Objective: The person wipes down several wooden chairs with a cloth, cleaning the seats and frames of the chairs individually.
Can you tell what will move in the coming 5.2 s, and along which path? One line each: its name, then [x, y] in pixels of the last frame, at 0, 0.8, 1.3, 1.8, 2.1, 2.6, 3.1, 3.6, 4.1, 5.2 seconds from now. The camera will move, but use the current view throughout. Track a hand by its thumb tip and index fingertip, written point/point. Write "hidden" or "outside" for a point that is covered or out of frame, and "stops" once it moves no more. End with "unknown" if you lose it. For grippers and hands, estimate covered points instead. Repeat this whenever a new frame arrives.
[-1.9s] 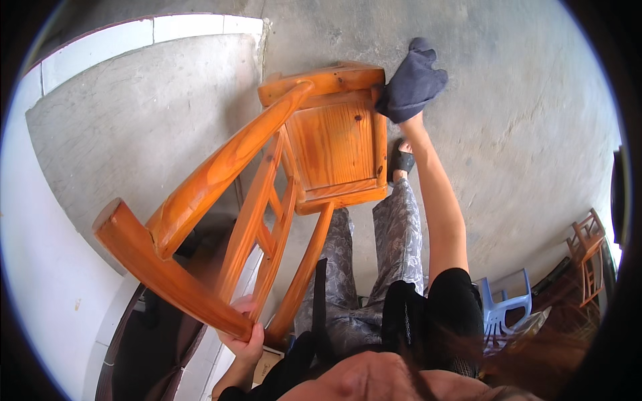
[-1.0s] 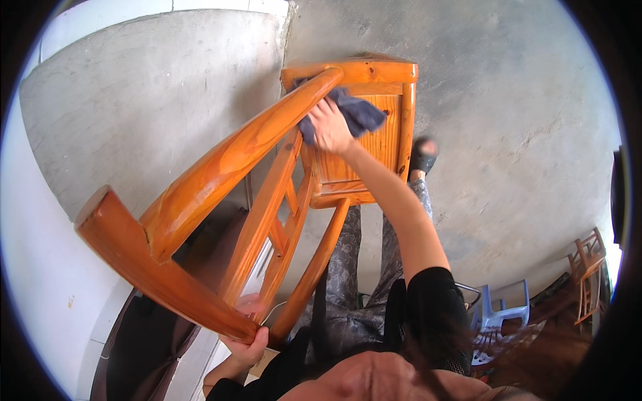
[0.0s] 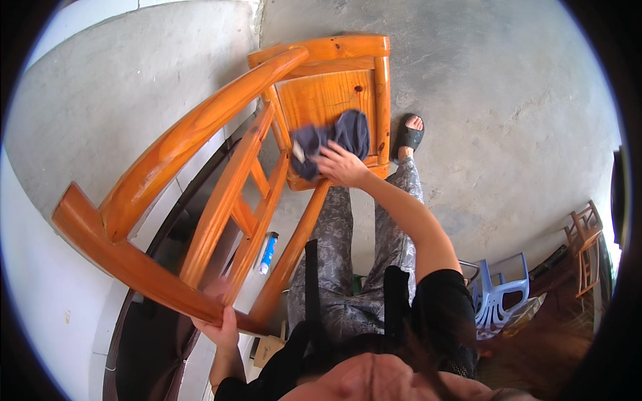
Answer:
dark blue-grey cloth: [329, 140] [314, 167] [396, 153] [314, 175] [259, 268] [212, 219] [277, 174] [277, 245] [297, 241] [364, 282]
glossy orange wooden chair: [281, 145] [288, 144] [287, 146] [287, 153] [290, 154] [288, 171] [282, 164] [309, 170] [310, 178] [313, 210]
left hand: [228, 309]/[199, 285] [228, 310]/[209, 286] [221, 306]/[207, 282] [223, 307]/[206, 283] [227, 297]/[192, 268] [219, 338]/[199, 283] [231, 327]/[215, 288] [254, 330]/[228, 293] [267, 314]/[236, 295] [309, 318]/[304, 311]
right hand: [329, 177]/[323, 169] [290, 194]/[288, 188] [414, 162]/[411, 154] [327, 192]/[325, 193] [269, 305]/[270, 297] [213, 298]/[206, 265] [283, 177]/[285, 175] [266, 278]/[275, 269] [281, 257]/[289, 246] [379, 296]/[381, 284]

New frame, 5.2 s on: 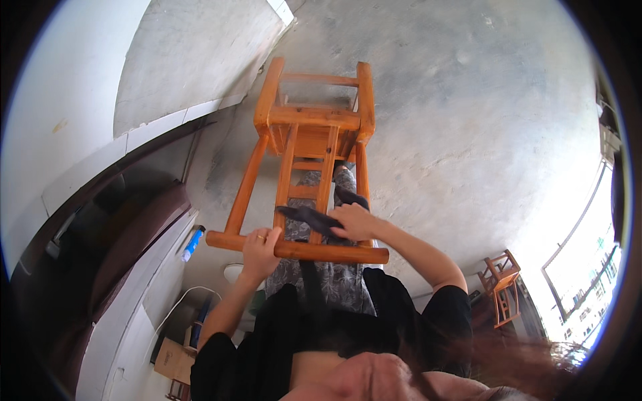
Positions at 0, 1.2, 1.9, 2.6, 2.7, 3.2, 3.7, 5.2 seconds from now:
dark blue-grey cloth: [323, 219] [400, 122] [335, 110] [405, 245] [412, 241] [447, 216] [484, 167] hidden
glossy orange wooden chair: [311, 145] [312, 154] [315, 148] [316, 134] [361, 143] [522, 176] [403, 29] hidden
left hand: [278, 243]/[280, 229] [281, 257]/[285, 245] [283, 253]/[287, 241] [290, 169]/[288, 150] [321, 149]/[317, 130] [310, 120]/[294, 104] [224, 91]/[215, 84] unknown
right hand: [334, 230]/[335, 221] [408, 128]/[407, 123] [348, 125]/[349, 120] [397, 254]/[401, 255] [395, 260]/[394, 259] [447, 221]/[446, 222] [493, 182]/[490, 186] unknown

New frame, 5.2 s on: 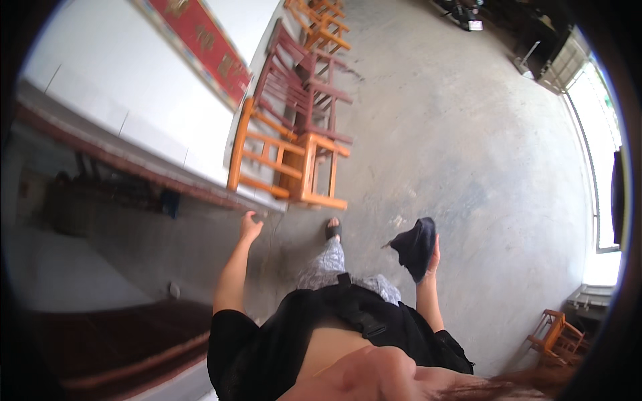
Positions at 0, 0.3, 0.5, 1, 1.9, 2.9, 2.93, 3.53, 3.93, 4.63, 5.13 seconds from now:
dark blue-grey cloth: [414, 247] [396, 212] [404, 207] [458, 193] [482, 103] [426, 23] [424, 22] [391, 16] [396, 18] [390, 17] [362, 38]
orange wooden chair with stained yellow seat: [293, 163] [292, 155] [295, 152] [311, 163] [345, 152] [418, 136] [418, 134] [413, 110] [417, 94] [427, 104] [431, 103]
left hand: [261, 224]/[254, 216] [243, 173]/[232, 161] [247, 170]/[239, 167] [279, 185]/[272, 176] [357, 180]/[345, 181] [438, 129]/[436, 136] [436, 125]/[434, 133] [435, 91]/[430, 100] [449, 86]/[447, 89] [459, 94]/[458, 95] [448, 66]/[457, 75]
right hand: [437, 236]/[419, 228] [423, 203]/[406, 195] [431, 205]/[414, 194] [472, 188]/[459, 178] [489, 96]/[475, 94] [428, 15]/[419, 23] [424, 14]/[415, 22] [385, 9]/[383, 15] [389, 13]/[390, 19] [382, 11]/[383, 19] [357, 35]/[359, 41]

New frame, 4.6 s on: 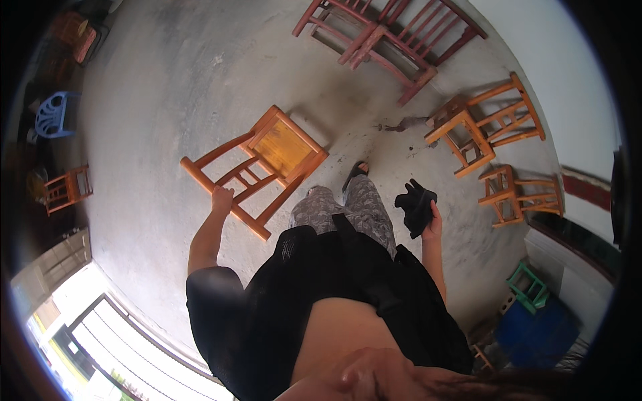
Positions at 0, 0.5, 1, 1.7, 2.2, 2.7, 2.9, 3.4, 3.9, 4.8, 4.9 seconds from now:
dark blue-grey cloth: [415, 208] [402, 124] [402, 145] [386, 150] [387, 151] [356, 132] [319, 129] [202, 158] [219, 134] [308, 89] [304, 91]
orange wooden chair with stained yellow seat: [266, 163] [265, 162] [269, 157] [270, 141] [251, 136] [260, 133] [266, 150] [248, 155] [247, 153] [256, 146] [255, 147]
left hand: [228, 199]/[229, 197] [266, 220]/[246, 219] [257, 210]/[264, 214] [316, 184]/[311, 190] [263, 180]/[260, 180] [239, 184]/[239, 187] [250, 209]/[250, 210] [236, 211]/[238, 203] [238, 190]/[219, 190] [236, 197]/[214, 200] [236, 197]/[214, 202]
right hand: [434, 202]/[419, 193] [412, 118]/[401, 119] [412, 131]/[402, 133] [394, 138]/[383, 139] [392, 139]/[383, 141] [360, 127]/[352, 127] [325, 132]/[318, 133] [207, 178]/[205, 170] [215, 147]/[214, 146] [299, 84]/[300, 82] [292, 86]/[296, 84]

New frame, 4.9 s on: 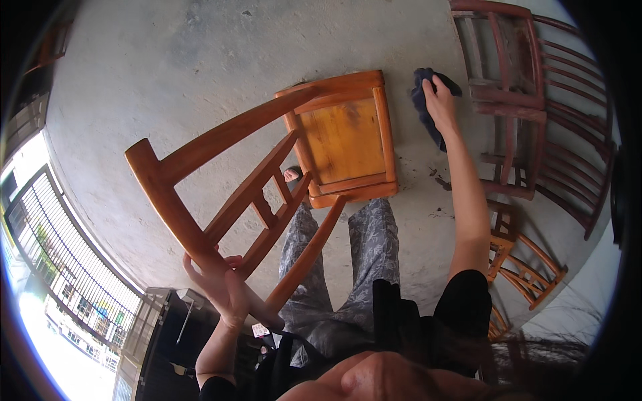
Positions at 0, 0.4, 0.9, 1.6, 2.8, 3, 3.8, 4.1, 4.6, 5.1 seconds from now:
dark blue-grey cloth: [429, 100] [367, 130] [339, 169] [328, 144] [324, 186] [342, 174] [329, 232] [302, 247] [219, 238] [314, 135]
orange wooden chair with stained yellow seat: [303, 162] [308, 159] [299, 157] [299, 156] [311, 165] [312, 165] [307, 176] [310, 180] [312, 169] [305, 172]
left hand: [227, 269]/[184, 252] [225, 274]/[180, 257] [225, 278]/[177, 264] [227, 278]/[178, 264] [221, 269]/[179, 250] [220, 267]/[180, 248] [212, 269]/[180, 244] [212, 268]/[181, 244] [204, 281]/[178, 251] [199, 279]/[178, 247]
right hand: [423, 80]/[425, 76] [356, 156]/[361, 136] [339, 178]/[333, 162] [331, 171]/[323, 162] [317, 209]/[315, 200] [352, 190]/[345, 188] [316, 252]/[325, 228] [304, 259]/[303, 245] [230, 280]/[221, 247] [300, 143]/[298, 134]

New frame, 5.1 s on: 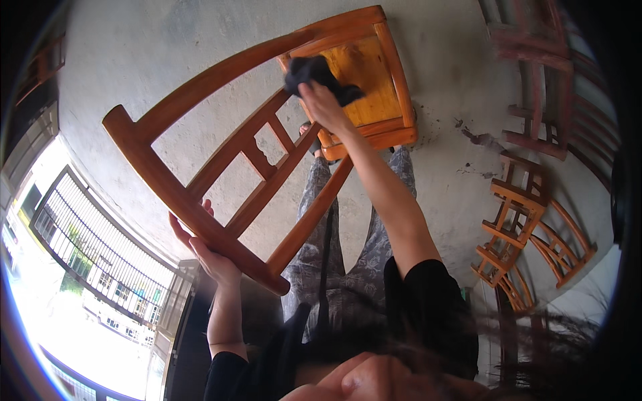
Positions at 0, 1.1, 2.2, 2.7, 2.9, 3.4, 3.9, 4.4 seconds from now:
dark blue-grey cloth: [316, 80] [332, 139] [376, 136] [402, 108] [410, 138] [386, 36] [393, 117] [358, 140]
orange wooden chair with stained yellow seat: [301, 115] [314, 103] [318, 103] [312, 104] [309, 103] [311, 102] [303, 108] [285, 114]
right hand: [300, 90]/[299, 82] [347, 134]/[340, 128] [388, 141]/[382, 139] [403, 125]/[408, 112] [407, 146]/[406, 137] [383, 29]/[386, 28] [387, 97]/[395, 89] [378, 134]/[367, 127]

